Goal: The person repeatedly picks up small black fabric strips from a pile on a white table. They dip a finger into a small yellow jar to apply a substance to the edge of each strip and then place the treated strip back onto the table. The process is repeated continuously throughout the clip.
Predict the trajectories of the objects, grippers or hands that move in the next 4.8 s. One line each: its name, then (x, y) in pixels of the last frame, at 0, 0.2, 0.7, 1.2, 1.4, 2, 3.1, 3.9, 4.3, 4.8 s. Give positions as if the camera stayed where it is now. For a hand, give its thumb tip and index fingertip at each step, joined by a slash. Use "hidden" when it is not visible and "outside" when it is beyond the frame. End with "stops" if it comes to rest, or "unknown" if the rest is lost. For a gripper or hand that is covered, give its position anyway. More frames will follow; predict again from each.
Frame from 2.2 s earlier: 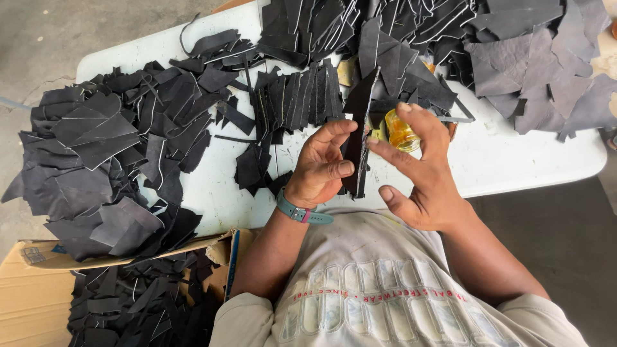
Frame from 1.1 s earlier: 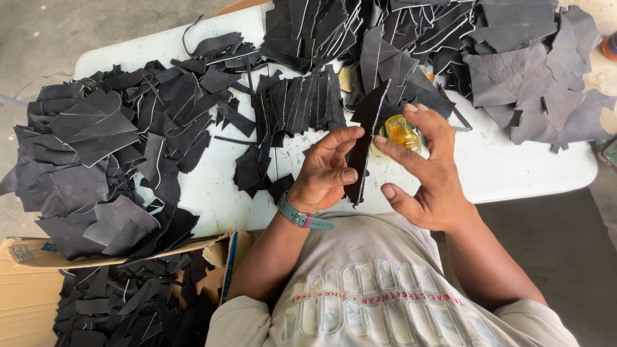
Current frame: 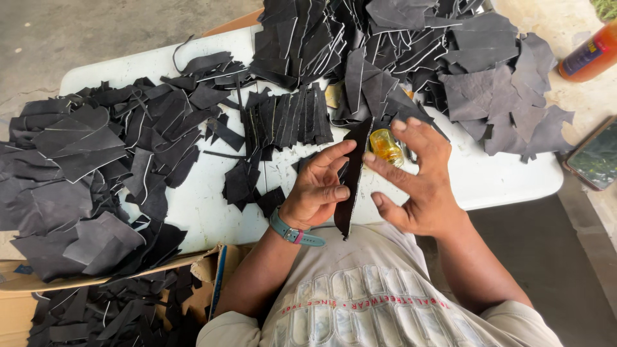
black pointed fabric strip: (352, 176) (352, 181) (346, 162) (343, 156) (341, 154) (310, 117) (322, 112) stops
left hand: (344, 193)/(351, 144) (346, 199)/(350, 149) (345, 170)/(332, 124) (343, 158)/(328, 117) (341, 155)/(326, 115) (308, 114)/(306, 102) (218, 134)/(234, 125) (225, 121)/(226, 121) (196, 118)/(202, 112) (180, 66)/(182, 55)
right hand: (375, 193)/(371, 157) (382, 180)/(382, 142) (430, 163)/(430, 130) (399, 179)/(393, 153) (396, 181)/(392, 158) (398, 180)/(395, 155) (380, 184)/(377, 164) (384, 183)/(381, 163) (390, 180)/(388, 162) (401, 184)/(393, 161)

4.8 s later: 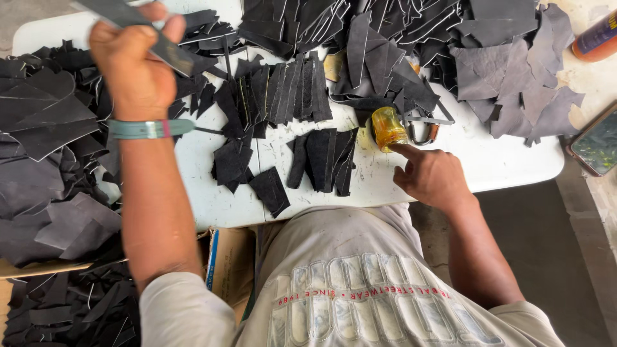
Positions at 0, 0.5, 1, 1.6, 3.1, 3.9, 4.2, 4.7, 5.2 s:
black rectangular fabric strip: (140, 31) (312, 84) (331, 108) (362, 166) (351, 174) (338, 159) (340, 160) (355, 156) (352, 150)
left hand: (150, 35)/(152, 20) (313, 101)/(302, 63) (336, 112)/(309, 68) (363, 164)/(370, 138) (350, 159)/(361, 128) (334, 155)/(335, 128) (336, 158)/(336, 133) (347, 166)/(356, 136) (344, 156)/(347, 137)
right hand: (400, 170)/(392, 145) (396, 169)/(391, 145) (400, 163)/(422, 115) (410, 154)/(434, 95) (379, 192)/(375, 151) (410, 184)/(400, 154) (402, 179)/(394, 149) (389, 202)/(376, 150) (385, 212)/(367, 185)

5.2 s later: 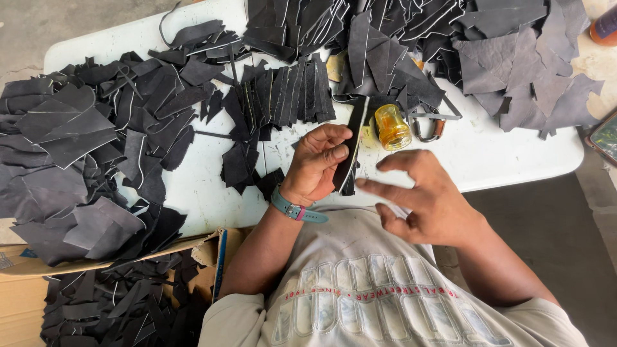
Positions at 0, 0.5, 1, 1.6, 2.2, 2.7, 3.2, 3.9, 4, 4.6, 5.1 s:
black rectangular fabric strip: (352, 145) (352, 130) (355, 124) (352, 135) (353, 150) (352, 148) (356, 158) (348, 166) (346, 169) (336, 164) (346, 167)
left hand: (345, 151)/(348, 133) (345, 166)/(353, 114) (343, 162)/(354, 110) (341, 166)/(352, 113) (343, 186)/(355, 127) (339, 182)/(347, 131) (357, 157)/(361, 128) (344, 164)/(351, 127) (343, 167)/(350, 129) (335, 159)/(339, 126) (345, 159)/(353, 132)
right hand: (384, 204)/(363, 177) (379, 185)/(360, 160) (367, 199)/(352, 169) (372, 203)/(355, 190) (390, 149)/(386, 110) (388, 158)/(379, 130) (391, 168)/(380, 142) (389, 173)/(368, 149) (390, 165)/(369, 140) (414, 168)/(396, 145) (412, 177)/(398, 150)

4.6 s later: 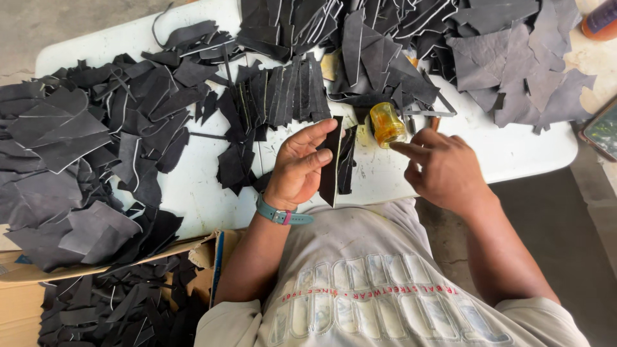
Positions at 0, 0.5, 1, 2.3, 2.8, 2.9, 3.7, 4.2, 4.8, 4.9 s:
black rectangular fabric strip: (331, 162) (340, 165) (341, 169) (313, 163) (317, 159) (317, 159) (317, 159) (317, 159) hidden hidden
long tapered black fabric strip: (352, 46) (352, 46) (352, 46) (352, 46) (352, 46) (352, 46) (371, 46) (366, 30) (379, 130) (379, 143)
left hand: (329, 158)/(332, 124) (339, 158)/(347, 130) (343, 162)/(354, 133) (302, 173)/(313, 167) (348, 60)/(333, 53) (350, 59)/(335, 54) (376, 71)/(357, 57) (353, 49)/(346, 52) (360, 135)/(363, 106) (360, 145)/(365, 108)
right hand: (408, 166)/(390, 142) (406, 174)/(392, 147) (390, 165)/(373, 125) (419, 153)/(418, 121) (409, 171)/(396, 138) (406, 164)/(393, 131) (405, 170)/(391, 146) (438, 164)/(439, 125) (440, 182)/(416, 118) (430, 184)/(408, 119)

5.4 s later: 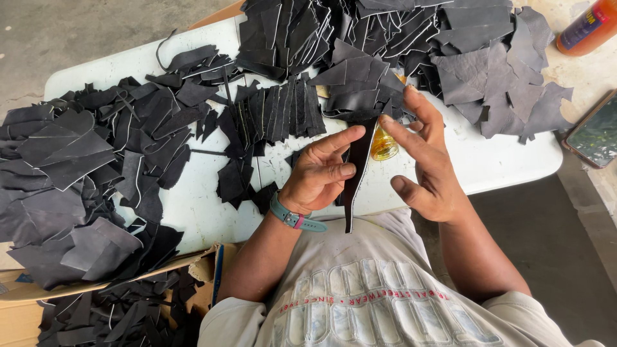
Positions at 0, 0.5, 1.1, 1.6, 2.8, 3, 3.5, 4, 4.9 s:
long tapered black fabric strip: (359, 166) (353, 157) (349, 158) (348, 148) (348, 128) (343, 123) (340, 118) (328, 116) (351, 159)
left hand: (352, 170)/(360, 130) (346, 165)/(353, 126) (343, 163)/(353, 123) (339, 161)/(343, 135) (346, 172)/(344, 133) (345, 170)/(343, 127) (342, 167)/(338, 122) (332, 157)/(332, 122) (346, 178)/(353, 132)
right hand: (395, 183)/(386, 123) (382, 197)/(367, 164) (371, 197)/(360, 156) (375, 201)/(366, 163) (392, 221)/(365, 159) (384, 216)/(359, 160) (375, 199)/(365, 160) (381, 206)/(363, 185) (387, 150)/(376, 116)

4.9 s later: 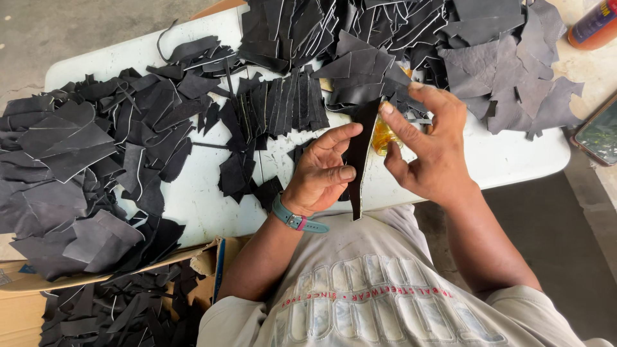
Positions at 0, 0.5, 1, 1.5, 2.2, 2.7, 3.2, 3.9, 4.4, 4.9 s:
long tapered black fabric strip: (362, 152) (295, 90) (315, 88) stops
short angular black fabric piece: (334, 67) (334, 67) (334, 67) (334, 67) (337, 64) (364, 130) (347, 140) (356, 154) stops
left hand: (351, 174)/(358, 128) (305, 115)/(298, 99) (300, 90)/(305, 89) (311, 102)/(318, 98) (341, 74)/(338, 66) (361, 125)/(349, 108) (345, 144)/(343, 123) (350, 158)/(356, 130) (347, 156)/(355, 129) (348, 153)/(353, 131)
right hand: (393, 146)/(382, 111) (428, 135)/(438, 90) (410, 105)/(420, 55) (386, 76)/(385, 13) (429, 101)/(447, 63) (385, 145)/(408, 93) (400, 174)/(390, 144) (384, 187)/(372, 134) (384, 178)/(367, 149) (382, 182)/(367, 158)

